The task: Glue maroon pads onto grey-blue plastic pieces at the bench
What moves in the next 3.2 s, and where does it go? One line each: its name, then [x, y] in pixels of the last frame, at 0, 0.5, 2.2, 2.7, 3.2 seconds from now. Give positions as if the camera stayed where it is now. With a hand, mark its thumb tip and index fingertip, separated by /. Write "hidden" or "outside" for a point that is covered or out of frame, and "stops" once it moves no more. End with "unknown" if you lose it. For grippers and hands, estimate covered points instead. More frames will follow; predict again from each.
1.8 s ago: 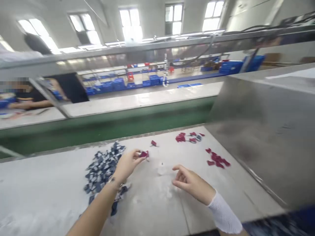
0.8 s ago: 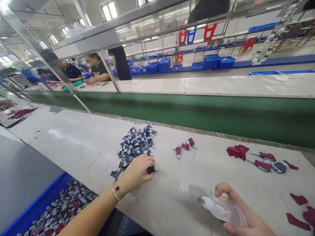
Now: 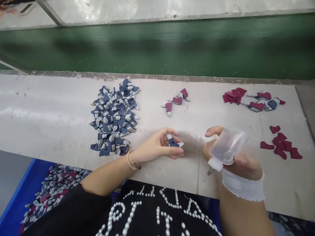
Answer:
clear plastic glue bottle: [226, 147] [219, 161] [210, 172] stops
grey-blue plastic piece: [174, 142] [178, 151] stops
left hand: [184, 151]/[177, 139] [187, 165]/[180, 147] [186, 168]/[180, 150] [186, 166]/[179, 149] [186, 164]/[179, 148]
right hand: [234, 155]/[211, 141] [193, 157]/[206, 152] [183, 165]/[196, 158] unknown

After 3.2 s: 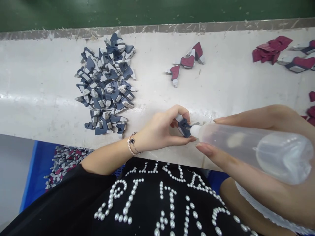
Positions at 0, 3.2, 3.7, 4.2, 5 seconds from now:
clear plastic glue bottle: [251, 149] hidden [221, 109] [211, 110] [211, 110]
grey-blue plastic piece: [185, 127] [187, 129] [178, 124] [189, 130] [192, 142]
maroon pad: hidden [255, 144] [263, 144] [267, 143] [210, 158]
left hand: [195, 141]/[188, 123] [198, 152]/[186, 122] [193, 145]/[176, 119] [197, 142]/[187, 127] [200, 152]/[191, 140]

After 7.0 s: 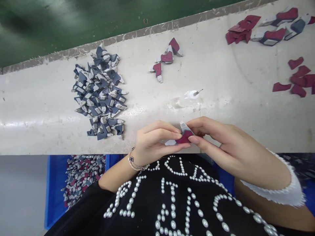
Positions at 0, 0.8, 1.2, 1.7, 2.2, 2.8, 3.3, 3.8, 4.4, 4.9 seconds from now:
clear plastic glue bottle: [191, 96] [191, 96] [191, 96] [191, 96] [191, 96] [191, 96] [188, 98] [233, 115] [286, 97] [270, 84]
grey-blue plastic piece: [182, 136] [184, 132] [183, 142] [182, 143] [155, 101] [153, 49] stops
maroon pad: [185, 138] [184, 136] [175, 125] [166, 113] [157, 102] [153, 46] stops
bunch of maroon pads: [298, 79] [298, 79] [298, 79] [298, 79] [298, 79] [202, 94] [201, 98] [201, 103] stops
grey-blue plastic piece: hidden hidden hidden hidden hidden hidden hidden hidden [109, 49] [149, 95]
left hand: [191, 149]/[181, 140] [188, 143]/[182, 129] [191, 149]/[180, 143] [189, 149]/[180, 146] [166, 107]/[154, 104] [129, 62]/[121, 58] [121, 60]/[116, 53] [126, 68]/[120, 62] [105, 52]/[111, 38] [146, 95]/[149, 87]
right hand: [190, 135]/[186, 137] [188, 137]/[185, 138] [196, 145]/[184, 150] [190, 146]/[186, 154] [253, 96]/[249, 80] [202, 100]/[201, 84] [179, 103]/[175, 94] [223, 122]/[214, 97] [286, 102]/[227, 99] [228, 111]/[224, 91]

